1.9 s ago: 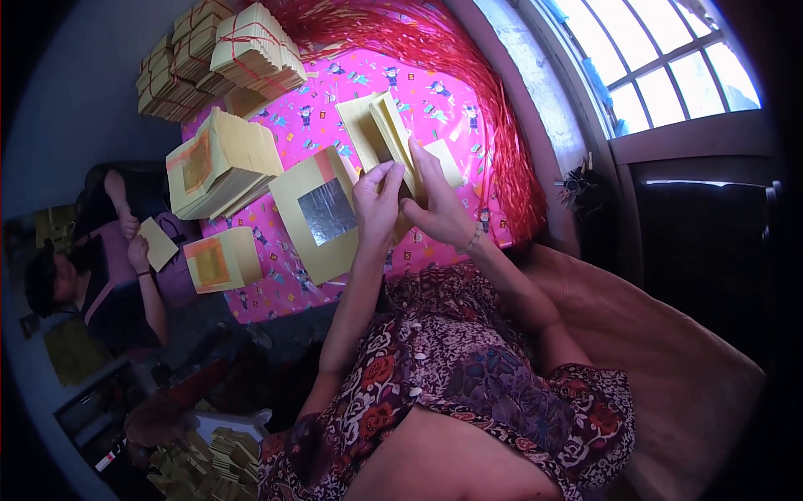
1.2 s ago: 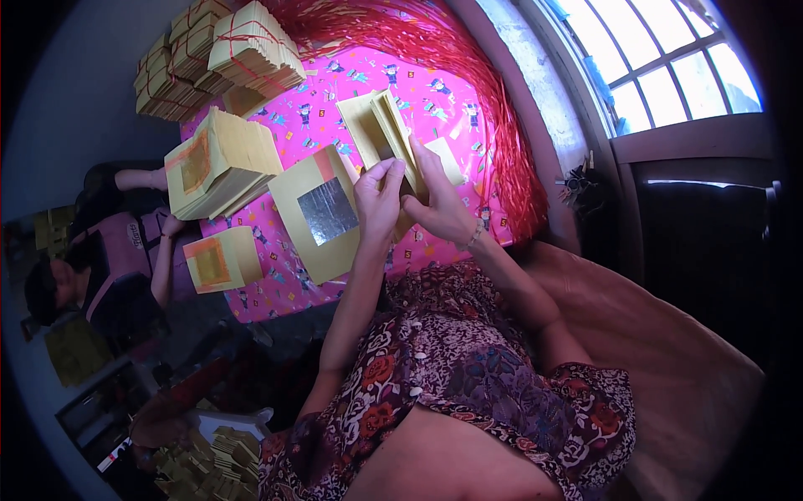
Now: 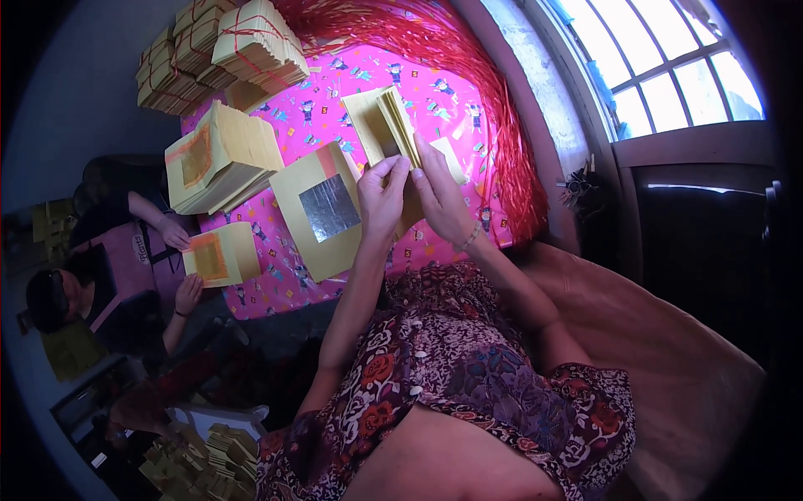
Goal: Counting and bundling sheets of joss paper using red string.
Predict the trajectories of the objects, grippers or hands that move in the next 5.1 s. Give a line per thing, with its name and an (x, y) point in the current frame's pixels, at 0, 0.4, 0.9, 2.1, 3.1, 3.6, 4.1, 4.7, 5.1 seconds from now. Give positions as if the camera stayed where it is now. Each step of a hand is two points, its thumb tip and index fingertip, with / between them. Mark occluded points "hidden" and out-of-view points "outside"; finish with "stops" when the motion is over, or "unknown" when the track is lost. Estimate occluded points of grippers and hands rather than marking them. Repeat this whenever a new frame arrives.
thin sheaf of silver-foil joss paper: (385, 135) (386, 136) (383, 124) (412, 99) stops
thick stack of silver-foil joss paper: (324, 210) (324, 210) (324, 210) (324, 210) (358, 200) (334, 224) (325, 235) (324, 244) (341, 226)
left hand: (403, 160)/(408, 157) (406, 158)/(408, 155) (409, 147)/(408, 146) (335, 212)/(326, 197) (347, 257)/(359, 240) (304, 264)/(311, 249) (309, 287)/(315, 275) (305, 261)/(311, 244) (291, 227)/(303, 212)
right hand: (418, 172)/(421, 136) (420, 170)/(420, 134) (419, 159)/(411, 132) (435, 78)/(439, 61) (352, 147)/(345, 143) (346, 166)/(354, 178) (325, 147)/(332, 156) (347, 202)/(350, 205) (385, 213)/(381, 229)

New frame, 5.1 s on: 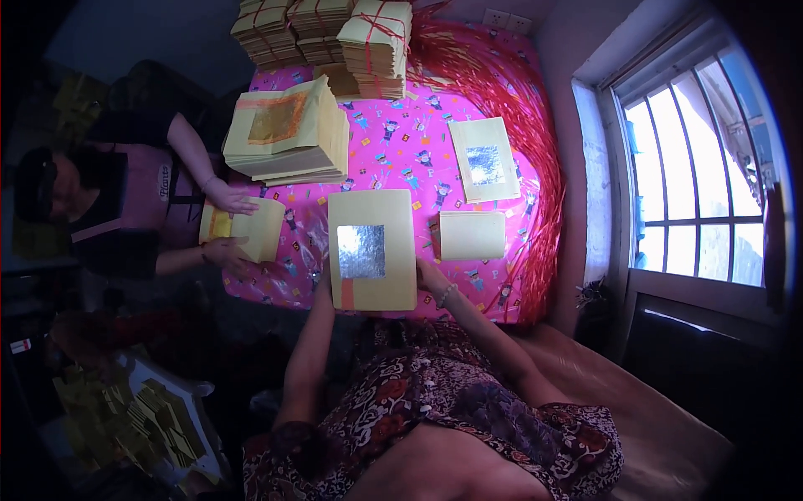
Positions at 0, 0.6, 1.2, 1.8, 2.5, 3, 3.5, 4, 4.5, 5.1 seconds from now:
thick stack of silver-foil joss paper: (371, 250) (385, 221) stops
left hand: (323, 231)/(339, 222) (352, 199)/(368, 197) (338, 254)/(334, 238) (367, 285)/(370, 262) (367, 284)/(373, 260) (366, 282)/(372, 259) (364, 284)/(371, 258) (378, 288)/(370, 247) (356, 283)/(385, 282) (342, 267)/(370, 254)
right hand: (413, 255)/(402, 267) (421, 221)/(412, 236) (432, 259)/(432, 237) (420, 277)/(415, 257) (415, 258)/(419, 258) (415, 256)/(421, 258) (402, 281)/(397, 246) (389, 244)/(391, 223) (355, 155)/(375, 156) (354, 164)/(381, 171)

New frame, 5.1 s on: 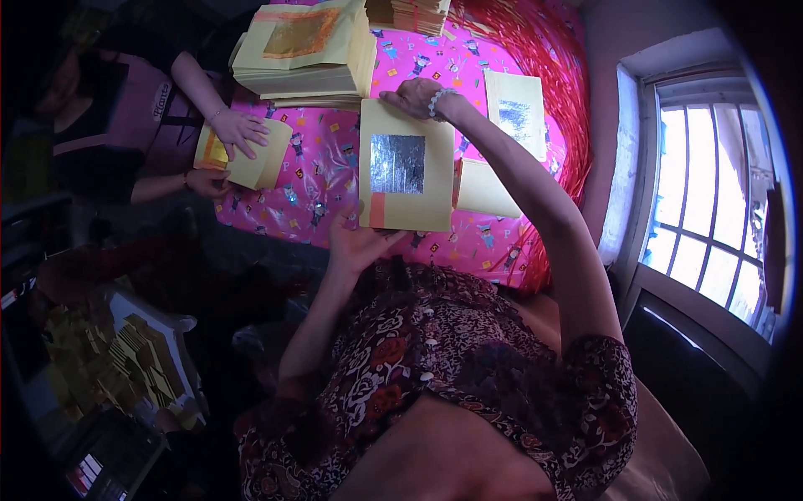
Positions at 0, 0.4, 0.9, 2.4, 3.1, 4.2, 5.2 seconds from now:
thick stack of silver-foil joss paper: (406, 164) (405, 165) (401, 162) (405, 159) (404, 159) (405, 160) (410, 182)
folded batch of yellow joss paper: hidden hidden hidden (402, 205) (401, 205) (401, 200) (406, 133)
left hand: (352, 202)/(385, 193) (355, 206)/(387, 203) (332, 179)/(352, 177) (378, 228)/(378, 212) (376, 224)/(378, 210) (375, 224)/(382, 206) (374, 153)/(365, 147)
right hand: (381, 93)/(408, 106) (375, 93)/(394, 104) (471, 170)/(468, 161) (422, 222)/(426, 218) (421, 219)/(426, 214) (419, 212)/(428, 205) (439, 156)/(449, 154)

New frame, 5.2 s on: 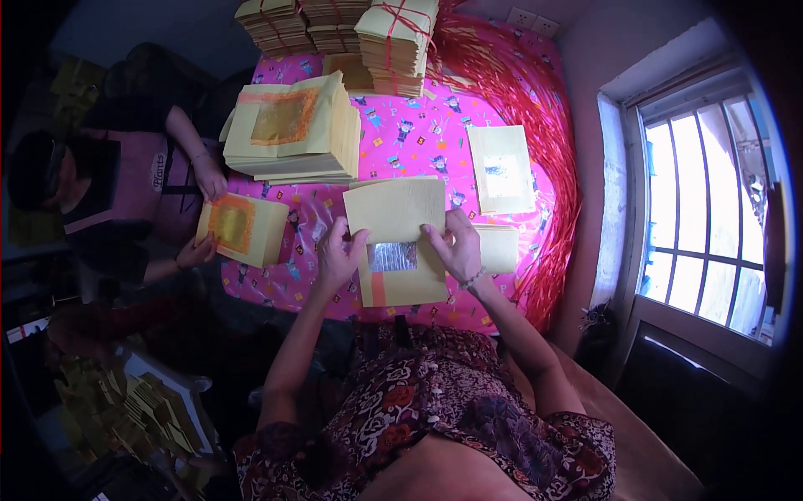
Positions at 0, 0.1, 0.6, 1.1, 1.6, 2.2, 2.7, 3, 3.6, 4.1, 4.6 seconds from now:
folded batch of yellow joss paper: (395, 210) (396, 209) (395, 208) (395, 210) (397, 208) (399, 204) (399, 205) (397, 206) (439, 190) (485, 241) (479, 243)
left hand: (367, 232)/(358, 226) (368, 231)/(359, 221) (362, 228)/(347, 208) (364, 228)/(358, 219) (371, 225)/(370, 218) (398, 230)/(375, 217) (396, 230)/(373, 216) (367, 218)/(357, 216) (386, 209)/(378, 197) (414, 249)/(410, 234) (431, 265)/(434, 256)
right hand: (428, 230)/(438, 226) (428, 226)/(444, 225) (429, 224)/(448, 228) (427, 221)/(445, 226) (424, 220)/(442, 216) (412, 235)/(420, 232) (408, 232)/(421, 229) (408, 234)/(417, 221) (471, 208)/(482, 190) (506, 250)/(506, 246) (498, 252)/(506, 251)

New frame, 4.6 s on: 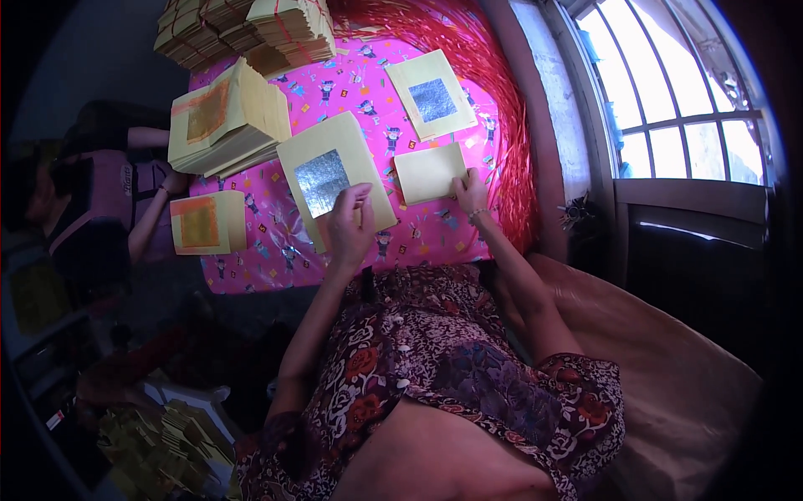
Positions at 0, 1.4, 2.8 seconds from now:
left hand: (368, 198)/(368, 188) (335, 249)/(331, 224) (331, 249)/(326, 229)
right hand: (455, 178)/(465, 176) (380, 220)/(387, 211) (378, 210)/(382, 207)

